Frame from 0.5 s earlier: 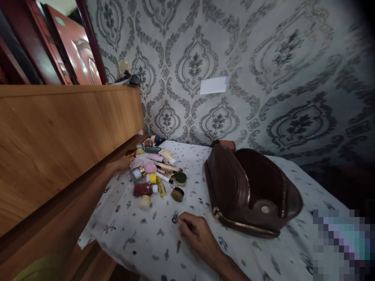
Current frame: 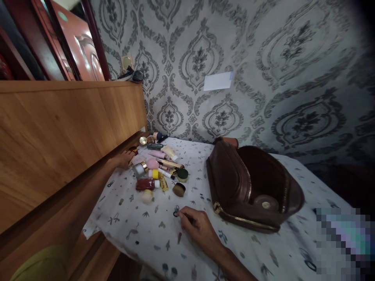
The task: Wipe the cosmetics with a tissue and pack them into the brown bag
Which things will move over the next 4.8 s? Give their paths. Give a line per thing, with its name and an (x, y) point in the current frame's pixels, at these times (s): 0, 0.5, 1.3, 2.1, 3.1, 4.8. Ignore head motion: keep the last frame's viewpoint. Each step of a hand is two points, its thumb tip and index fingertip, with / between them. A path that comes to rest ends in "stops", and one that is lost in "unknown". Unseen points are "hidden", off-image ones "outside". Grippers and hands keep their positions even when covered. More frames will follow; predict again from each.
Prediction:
gold square compact with black circle: hidden (132, 148) (185, 204) (190, 197) (194, 197) (197, 191)
round pink puff: (152, 164) (152, 164) hidden (160, 144) (157, 150) (157, 150)
pink tube: (156, 155) (156, 155) (156, 155) (170, 149) stops
left hand: (131, 166)/(134, 158) (137, 156)/(135, 144) (159, 177)/(162, 173) (171, 156)/(172, 152) (155, 162)/(154, 159) (163, 143)/(163, 141)
right hand: (180, 213)/(177, 222) (180, 212)/(177, 220) (185, 209)/(185, 186) (193, 200)/(188, 184) (196, 198)/(189, 187) (204, 192)/(193, 188)

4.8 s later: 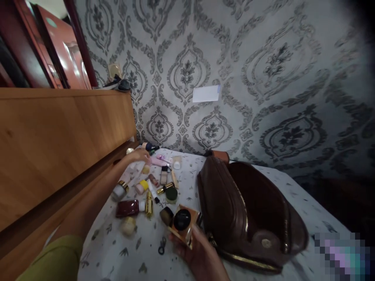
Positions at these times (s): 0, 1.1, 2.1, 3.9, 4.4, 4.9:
gold square compact with black circle: (184, 223) (185, 227) (189, 221) (191, 231) (192, 228) (183, 235)
left hand: (151, 156)/(151, 153) (155, 164)/(154, 159) (131, 184)/(127, 182) (164, 211)/(157, 203) (163, 209)/(157, 200) (150, 192)/(152, 201)
right hand: (192, 224)/(181, 215) (192, 230)/(181, 224) (197, 218)/(188, 220) (196, 226)/(187, 222) (198, 220)/(186, 225) (180, 241)/(180, 214)

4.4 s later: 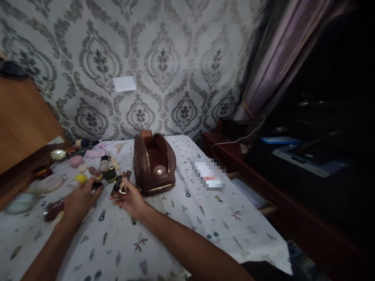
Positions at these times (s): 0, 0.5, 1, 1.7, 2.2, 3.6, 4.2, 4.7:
gold square compact with black circle: (121, 185) (113, 192) (119, 192) (100, 203) (113, 193) (121, 182) (120, 185) (114, 190)
white tissue: hidden (83, 192) (108, 203) (93, 196) hidden (113, 181) (110, 194) (104, 182)
left hand: (100, 187)/(96, 184) (72, 172)/(80, 180) (116, 180)/(115, 187) (98, 171)/(94, 178) unknown
right hand: (122, 177)/(118, 186) (107, 195)/(111, 181) (101, 211)/(109, 184) (94, 223)/(100, 188) (109, 194)/(108, 189) (129, 174)/(116, 181) (123, 177)/(116, 179) (105, 197)/(110, 180)

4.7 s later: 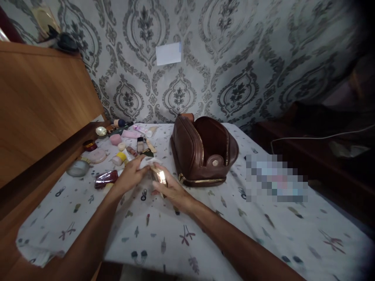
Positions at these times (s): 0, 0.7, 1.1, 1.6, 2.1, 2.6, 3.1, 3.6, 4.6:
gold square compact with black circle: (160, 175) (169, 183) (163, 167) (169, 169) (169, 173) (167, 173) (166, 173) (161, 172) (160, 173)
white tissue: (147, 163) (171, 166) (172, 172) (176, 181) (157, 167) (175, 184) (152, 181) (165, 184) (148, 183)
left hand: (149, 166)/(153, 162) (174, 190)/(176, 172) (177, 191)/(176, 190) (173, 197)/(173, 198) (152, 177)/(159, 182) (168, 199)/(172, 198) (145, 190)/(157, 192) (158, 190)/(174, 184) (152, 185)/(154, 173)
right hand: (154, 181)/(153, 162) (175, 159)/(156, 166) (178, 158)/(164, 165) (176, 161)/(156, 166) (176, 160)/(163, 160) unknown

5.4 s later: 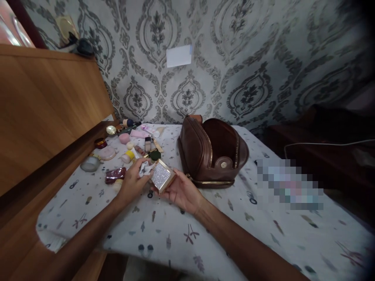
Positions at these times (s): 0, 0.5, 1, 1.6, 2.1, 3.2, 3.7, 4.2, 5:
gold square compact with black circle: (162, 176) (162, 179) (169, 178) (166, 168) (168, 171) (164, 165) (163, 167) (191, 145) (210, 122)
white tissue: (145, 169) (158, 170) (170, 179) (168, 178) (161, 166) (160, 171) (161, 167) (162, 164) (171, 172)
left hand: (151, 170)/(151, 162) (152, 172)/(163, 160) (160, 183)/(176, 175) (159, 188)/(174, 177) (151, 173)/(157, 163) (156, 173)/(156, 158) unknown
right hand: (170, 169)/(157, 170) (170, 167)/(159, 173) (171, 166)/(166, 170) (174, 166)/(169, 167) (177, 166)/(164, 165) (172, 169)/(163, 167) (171, 175)/(161, 170) (207, 151)/(191, 148) (215, 123)/(208, 114)

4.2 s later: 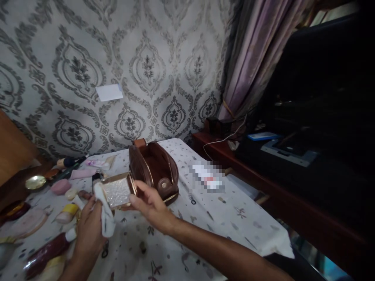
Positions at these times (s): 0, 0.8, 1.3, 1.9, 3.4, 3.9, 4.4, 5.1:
gold square compact with black circle: (119, 192) (146, 149) (146, 153) hidden hidden hidden hidden hidden
white tissue: (105, 211) (122, 211) (122, 213) (125, 212) (121, 216) stops
left hand: (113, 201)/(115, 195) (123, 202)/(124, 203) (123, 206)/(126, 206) (123, 209)/(125, 204) (123, 207)/(123, 213) (123, 207)/(125, 211) (124, 208)/(126, 209) (122, 207)/(126, 201)
right hand: (129, 196)/(123, 191) (149, 150)/(144, 142) (142, 162)/(143, 158) (134, 168)/(131, 165) (145, 164)/(142, 159) (149, 165)/(145, 160) (144, 163)/(143, 158) (138, 144)/(140, 146)

